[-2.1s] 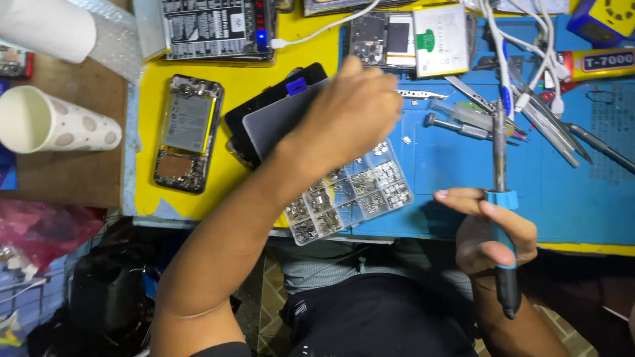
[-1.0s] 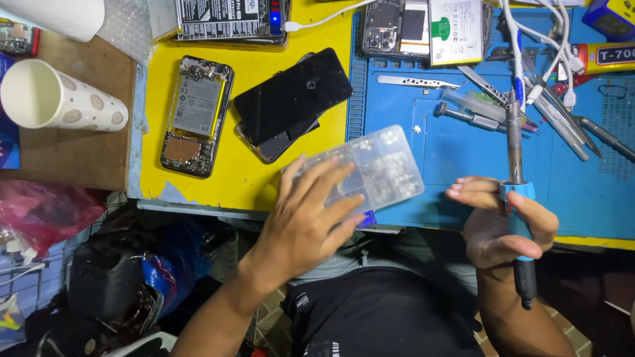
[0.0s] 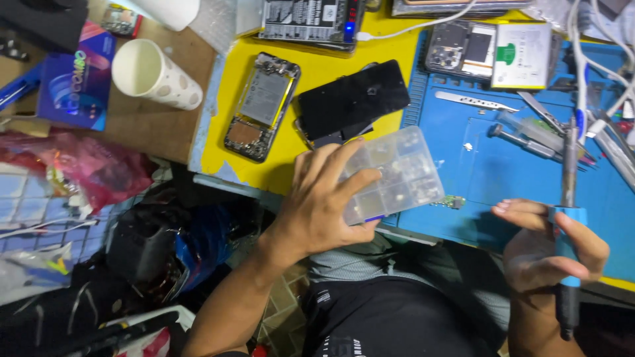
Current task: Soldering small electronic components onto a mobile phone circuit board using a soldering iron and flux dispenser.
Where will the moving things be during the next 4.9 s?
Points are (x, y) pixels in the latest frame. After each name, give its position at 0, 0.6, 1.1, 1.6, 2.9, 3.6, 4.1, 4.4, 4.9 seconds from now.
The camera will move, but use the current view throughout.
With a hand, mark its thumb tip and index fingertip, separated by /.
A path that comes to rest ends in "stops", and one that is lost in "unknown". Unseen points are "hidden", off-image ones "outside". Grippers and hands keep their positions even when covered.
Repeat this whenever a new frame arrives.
clear plastic compartment box: (387, 177) (187, 183) (131, 107) (134, 136) stops
blue-handled soldering iron: (569, 223) (561, 214) (555, 218) (555, 234) (557, 245) (555, 235) (537, 239) (593, 228) (612, 229)
left hand: (373, 222)/(376, 173) (204, 222)/(179, 179) (156, 128)/(124, 104) (213, 151)/(215, 153) outside outside (392, 173)/(394, 166) (375, 160)/(374, 161) (391, 160)/(388, 162)
right hand: (578, 274)/(562, 215) (567, 268)/(549, 207) (566, 271)/(554, 203) (566, 258)/(565, 213) (572, 277)/(561, 237) (561, 250)/(566, 216) (538, 250)/(542, 225) (613, 236)/(596, 216) outside/(623, 220)

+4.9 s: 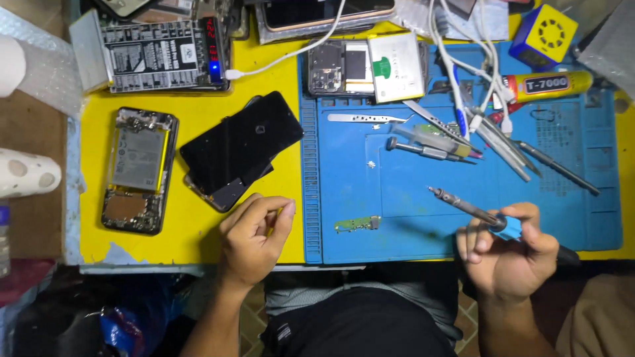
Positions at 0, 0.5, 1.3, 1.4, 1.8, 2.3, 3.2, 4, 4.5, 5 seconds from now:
blue-handled soldering iron: (504, 226) (467, 252) (454, 262) (445, 265) (433, 284) (433, 281) stops
left hand: (291, 207)/(290, 207) (314, 195)/(312, 196) (328, 218)/(327, 217) (325, 221)/(325, 218) (323, 214)/(320, 214) (356, 216)/(355, 221) (361, 225)/(357, 218) (360, 229)/(356, 222) stops
right hand: (527, 228)/(510, 217) (469, 264)/(461, 250) (461, 276)/(453, 254) (453, 282)/(442, 258) (437, 299)/(422, 285) (434, 294)/(422, 286) (432, 287)/(419, 288) (427, 283)/(415, 285) stops

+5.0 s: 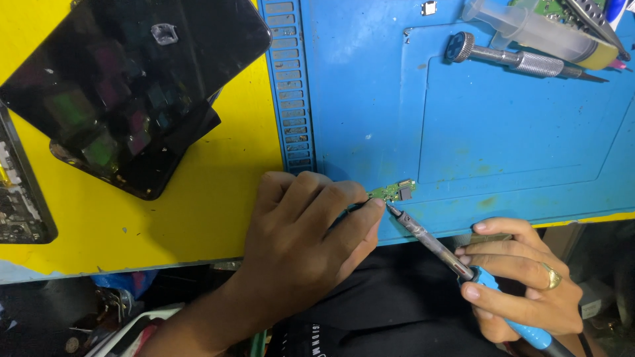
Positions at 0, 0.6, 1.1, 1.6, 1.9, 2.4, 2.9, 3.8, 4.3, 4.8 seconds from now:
blue-handled soldering iron: (480, 281) (480, 279) (481, 276) (481, 276) (481, 276) (482, 280) (481, 276) (481, 279) (499, 283) (494, 288)
left hand: (381, 213)/(376, 207) (382, 211)/(375, 208) (384, 212)/(378, 206) (384, 208)/(377, 209) (381, 208)/(375, 210) (381, 205)/(375, 210) (383, 205)/(375, 210) (377, 211)/(378, 207) (373, 208)/(380, 209) (379, 210)/(376, 229)
right hand: (476, 286)/(461, 288) (475, 287)/(460, 287) (479, 291)/(461, 284) (480, 287)/(461, 287) (479, 284)/(462, 286) (479, 291)/(462, 288) (480, 292)/(462, 285) (479, 287)/(462, 287) (499, 300)/(485, 286) (495, 308)/(477, 291)

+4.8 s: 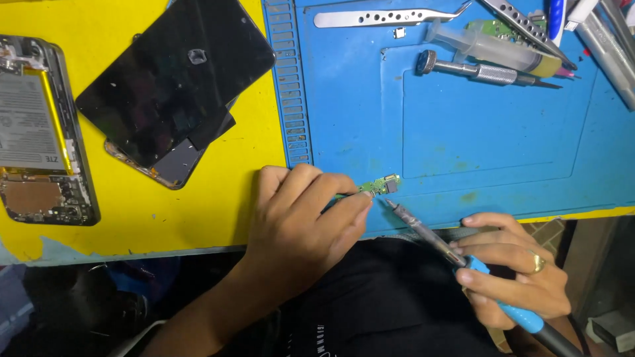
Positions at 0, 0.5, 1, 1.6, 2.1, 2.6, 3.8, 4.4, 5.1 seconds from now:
blue-handled soldering iron: (473, 269) (467, 261) (468, 261) (466, 261) stops
left hand: (364, 193)/(361, 208) (368, 190)/(360, 201) (367, 184)/(357, 200) stops
right hand: (474, 288)/(458, 272) (465, 274)/(450, 270) (464, 274)/(450, 272) (463, 272)/(448, 272) (461, 274)/(449, 273) (462, 272)/(448, 271) (462, 276)/(450, 274) (463, 274)/(449, 272) (458, 272)/(444, 269)

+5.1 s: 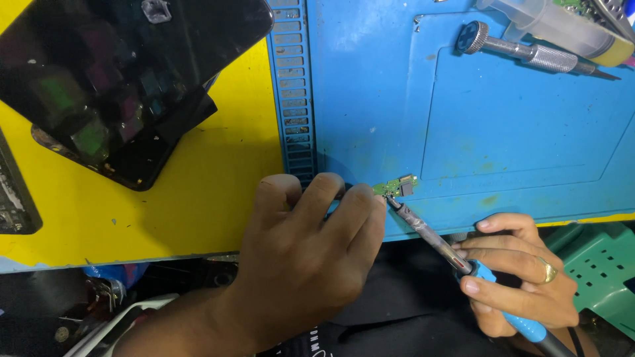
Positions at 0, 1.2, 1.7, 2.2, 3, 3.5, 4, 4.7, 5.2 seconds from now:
blue-handled soldering iron: (478, 272) (501, 279) (502, 278) (499, 274) (503, 272) (629, 256) outside (351, 265) (375, 273)
left hand: (377, 197)/(372, 207) (382, 199)/(372, 215) (369, 210)/(376, 204) (360, 199)/(354, 199) (358, 210)/(354, 199) (383, 212)/(370, 218) (384, 278)/(374, 275) (354, 280)/(378, 262) (370, 291)/(379, 281)
right hand: (475, 285)/(459, 280) (495, 298)/(485, 284) (505, 302)/(487, 286) (495, 286)/(488, 283) (507, 289)/(494, 281) outside outside outside outside

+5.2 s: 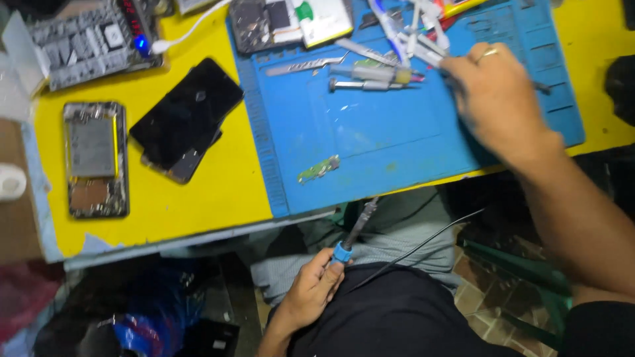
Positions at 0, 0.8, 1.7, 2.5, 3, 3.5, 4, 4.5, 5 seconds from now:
blue-handled soldering iron: (343, 252) (320, 259) (318, 258) (319, 260) (315, 257) (319, 260) stops
metal precision knife: (501, 76) (443, 118) (371, 215) (375, 208) (374, 212) (380, 203) stops
left hand: (340, 262)/(351, 264) (313, 265)/(332, 269) (314, 268)/(324, 259) (314, 269)/(321, 268) (307, 265)/(316, 283) (319, 276)/(316, 263) (315, 272)/(321, 268) (304, 262)/(319, 257) (314, 270)/(319, 270)
right hand: (449, 78)/(444, 64) (453, 143)/(450, 139) (381, 216)/(357, 215) (386, 206)/(357, 208) (387, 208)/(356, 212) (396, 205)/(363, 204) (386, 207)/(357, 209) (388, 206)/(357, 209) (387, 212)/(364, 210)

